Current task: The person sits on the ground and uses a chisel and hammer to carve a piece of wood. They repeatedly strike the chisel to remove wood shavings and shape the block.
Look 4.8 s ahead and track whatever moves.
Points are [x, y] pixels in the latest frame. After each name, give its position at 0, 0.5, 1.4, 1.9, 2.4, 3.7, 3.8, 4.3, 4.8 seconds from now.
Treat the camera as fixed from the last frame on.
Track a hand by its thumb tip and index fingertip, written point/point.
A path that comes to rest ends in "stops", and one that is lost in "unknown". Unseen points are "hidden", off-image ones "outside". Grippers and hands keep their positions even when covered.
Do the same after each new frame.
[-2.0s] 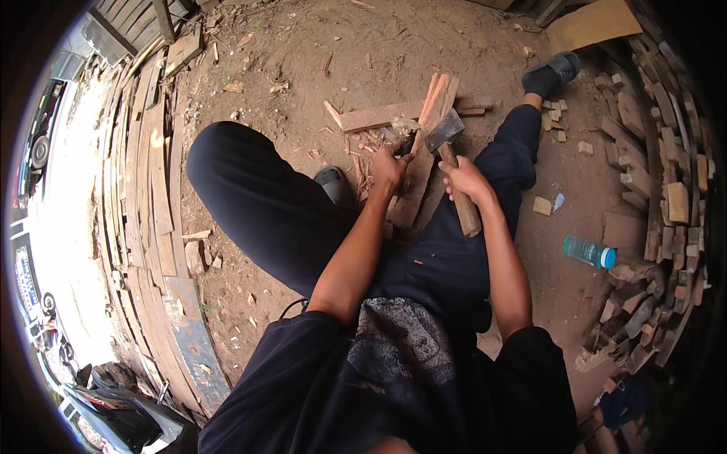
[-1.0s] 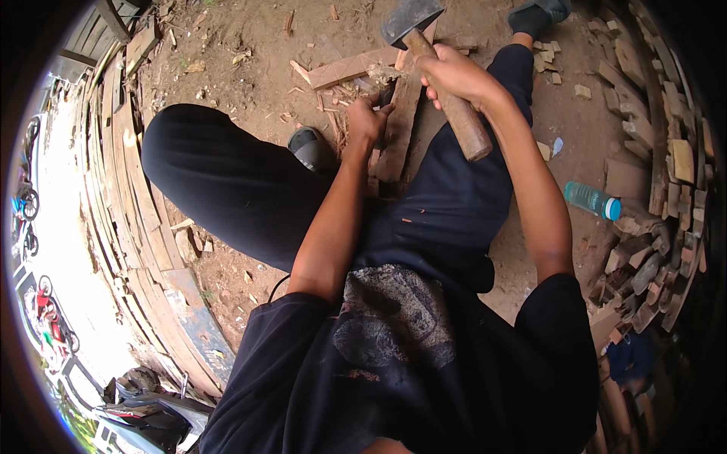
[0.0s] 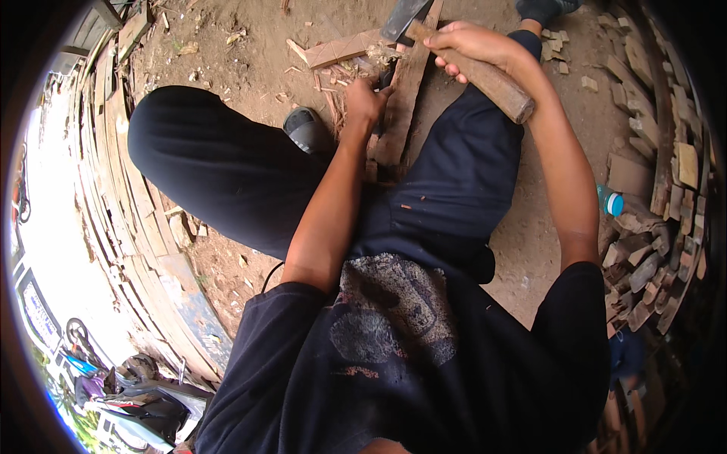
wooden-handled hammer: [454, 54] [464, 54] [474, 51] [483, 48] [480, 53] [460, 51] [453, 69] [467, 67] [500, 54]
chisel with frayed handle: [384, 79] [389, 80] [391, 81] [393, 80] [391, 80] [390, 83] [391, 86] [393, 85] [398, 87]
left hand: [394, 91]/[385, 83] [397, 90]/[389, 82] [399, 92]/[387, 85] [401, 93]/[387, 88] [400, 92]/[387, 88] [398, 95]/[382, 97] [403, 96]/[387, 98] [400, 96]/[384, 97] [405, 100]/[390, 98]
right hand: [425, 42]/[431, 52] [429, 31]/[432, 41] [435, 28]/[431, 30] [444, 23]/[439, 25] [439, 30]/[428, 27] [438, 11]/outside [435, 60]/[426, 60] [439, 28]/[443, 12] [465, 5]/outside

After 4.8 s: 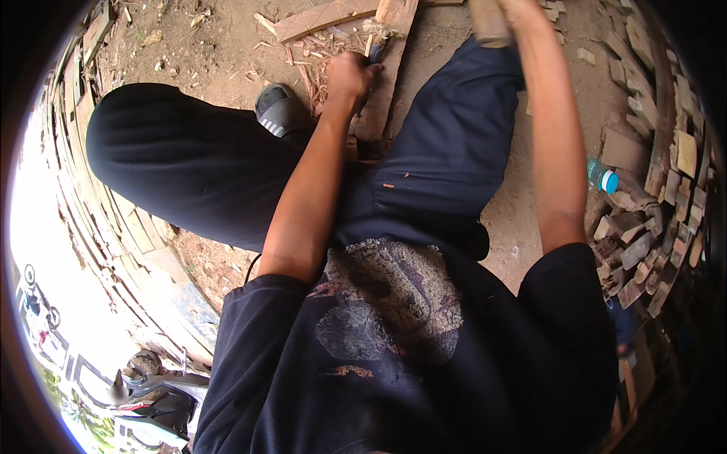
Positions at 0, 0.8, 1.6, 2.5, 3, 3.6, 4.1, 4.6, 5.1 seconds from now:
wooden-handled hammer: [487, 19] [446, 45] [505, 38] [454, 53] [483, 26] [497, 33] [434, 52] [447, 68] [452, 82]
chisel with frayed handle: [374, 56] [369, 64] [369, 59] [365, 60] [367, 61] [367, 63] [362, 73] [333, 63] [347, 46]
left hand: [382, 69]/[366, 67] [374, 71]/[359, 69] [379, 71]/[356, 71] [371, 71]/[350, 69] [374, 73]/[354, 73] [372, 74]/[354, 73] [368, 82]/[349, 83] [348, 57]/[336, 71] [380, 47]/[356, 61]
right hand: outside [426, 33]/[424, 18] outside [422, 14]/outside outside outside [414, 35]/[406, 30] [442, 49]/[430, 36] [442, 70]/[443, 67]

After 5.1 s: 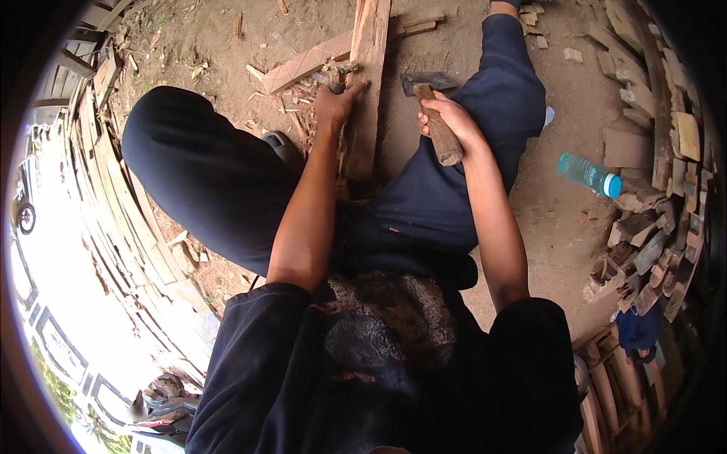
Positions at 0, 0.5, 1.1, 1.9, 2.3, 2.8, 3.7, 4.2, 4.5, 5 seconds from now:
wooden-handled hammer: [434, 113] [410, 100] [419, 99] hidden hidden hidden hidden hidden hidden hidden
chisel with frayed handle: [336, 89] [325, 124] [333, 117] [364, 160] [355, 189] [342, 197] [320, 68] [273, 54] [266, 67] [261, 72]
long carved wood block: [367, 79] [367, 79] [367, 79] [367, 79] [367, 79] [367, 79] [367, 79] [367, 79] [367, 79] [347, 73]
left hand: [366, 86]/[347, 101] [346, 129]/[329, 139] [337, 123]/[328, 126] [362, 181]/[350, 165] [347, 198]/[343, 195] [340, 201]/[334, 201] [329, 76]/[320, 80] [298, 45]/[297, 64] [286, 54]/[286, 69] [281, 60]/[279, 76]
right hand: [422, 103]/[424, 99] [395, 99]/[407, 78] [407, 93]/[403, 74] [505, 195]/[507, 186] [428, 144]/[428, 140] [414, 147]/[415, 145] [455, 131]/[455, 128] [671, 214]/[674, 197] [341, 77]/[397, 71] [323, 94]/[362, 73]

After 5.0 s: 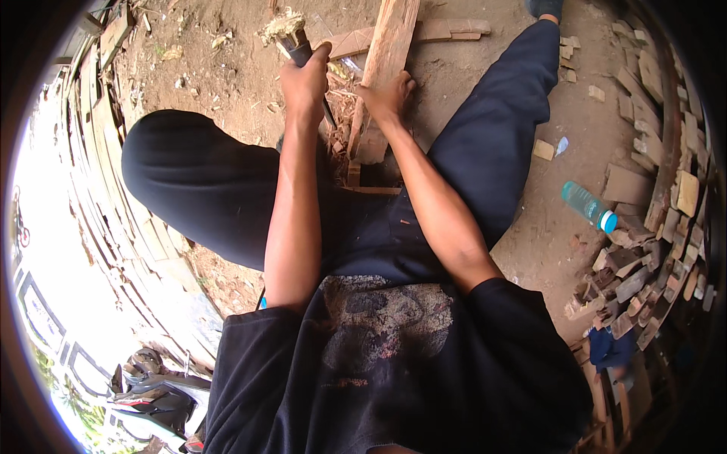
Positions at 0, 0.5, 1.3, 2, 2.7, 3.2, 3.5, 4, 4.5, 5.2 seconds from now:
wooden-handled hammer: hidden hidden hidden hidden hidden [521, 232] [561, 196] [482, 46] [459, 28] [461, 20]
chisel with frayed handle: [302, 57] [304, 58] [309, 54] [349, 52] [361, 63] [375, 68] [377, 66] [375, 58] stops
long carved wood block: [383, 70] [372, 73] [367, 70] [368, 87] stops
left hand: [326, 48]/[322, 65] [330, 47]/[325, 63] [335, 47]/[329, 62] [368, 48]/[357, 50] [376, 65]/[359, 61] [388, 68]/[368, 62] [392, 67]/[375, 59] [391, 63]/[382, 57] [397, 62]/[385, 53] [394, 62]/[385, 60]
right hand: [356, 88]/[398, 73] [349, 94]/[387, 75] [345, 88]/[384, 72] [487, 225]/[486, 228] [519, 206]/[507, 194] [525, 197]/[520, 201] [564, 161]/[560, 155] [426, 9]/outside [406, 8]/[415, 6] outside/[406, 4]

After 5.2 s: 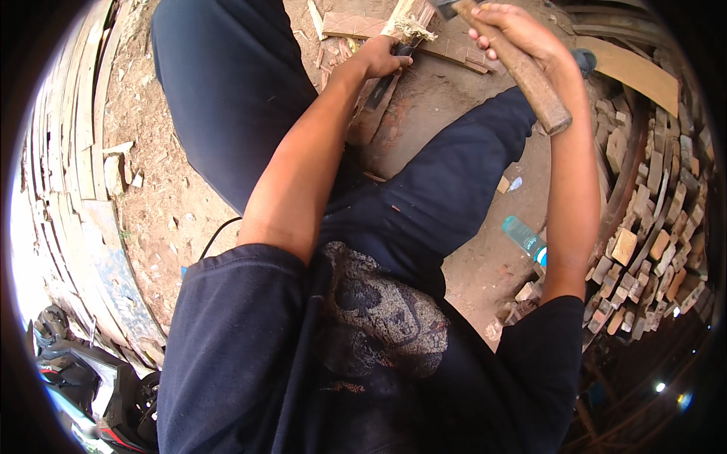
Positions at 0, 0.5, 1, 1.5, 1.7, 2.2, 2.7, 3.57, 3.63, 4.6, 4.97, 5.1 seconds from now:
wooden-handled hammer: [505, 54] [509, 58] [501, 61] [503, 66] [492, 60] [493, 60] [503, 57] [484, 77] [495, 73] [435, 129] [414, 127] [407, 124]
chisel with frayed handle: [399, 53] [402, 54] [397, 51] [399, 54] [400, 54] [398, 54] [395, 55] [395, 61] [399, 61] [371, 47] [337, 54] [329, 59]
left hand: [410, 62]/[400, 57] [411, 64]/[403, 59] [407, 62]/[398, 57] [411, 65]/[398, 59] [411, 66]/[397, 58] [409, 67]/[394, 60] [406, 68]/[391, 59] [405, 74]/[390, 63] [406, 73]/[389, 62] [382, 53]/[364, 48] [345, 61]/[329, 56] [337, 66]/[320, 62]
right hand: [471, 11]/[468, 21] [484, 15]/[476, 16] [474, 25]/[469, 25] [477, 31]/[474, 25] [470, 25]/[479, 14] [477, 25]/[485, 16] [485, 15]/[489, 6] [465, 49]/[462, 34] [473, 39]/[469, 29] [427, 109]/[424, 110] [410, 104]/[410, 105] [403, 103]/[405, 103]

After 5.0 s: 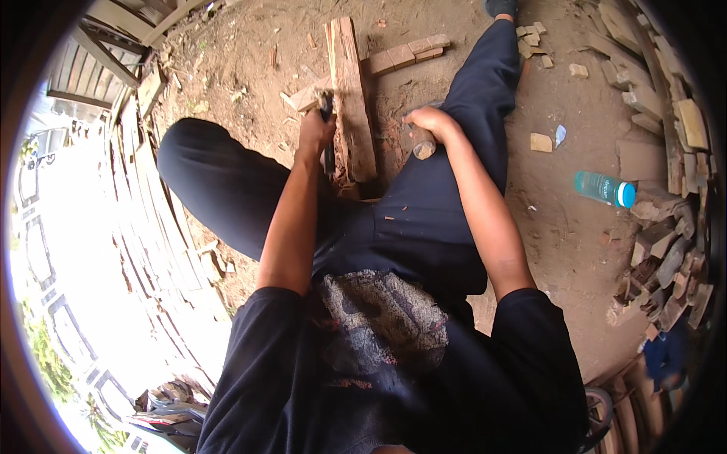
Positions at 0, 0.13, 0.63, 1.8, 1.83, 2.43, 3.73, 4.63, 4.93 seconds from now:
wooden-handled hammer: [420, 136] [415, 137] [414, 125] [415, 116] [414, 117] [433, 107] [373, 130] [395, 116] [392, 116]
chisel with frayed handle: [326, 116] [325, 123] [339, 112] [336, 110] [336, 111] [340, 117] [322, 121] [386, 201] [392, 207]
left hand: [334, 117]/[323, 121] [332, 124]/[321, 128] [348, 112]/[337, 124] [334, 105]/[339, 119] [335, 105]/[341, 118] [356, 113]/[349, 127] [331, 114]/[336, 123] [382, 221]/[376, 203] [380, 220]/[379, 206]
right hand: [401, 119]/[407, 120] [397, 122]/[404, 120] [393, 117]/[401, 115] [407, 131]/[424, 104] [407, 132]/[422, 106] [424, 91]/[417, 101] [368, 143]/[371, 136] [385, 112]/[385, 117] [382, 113]/[387, 119]

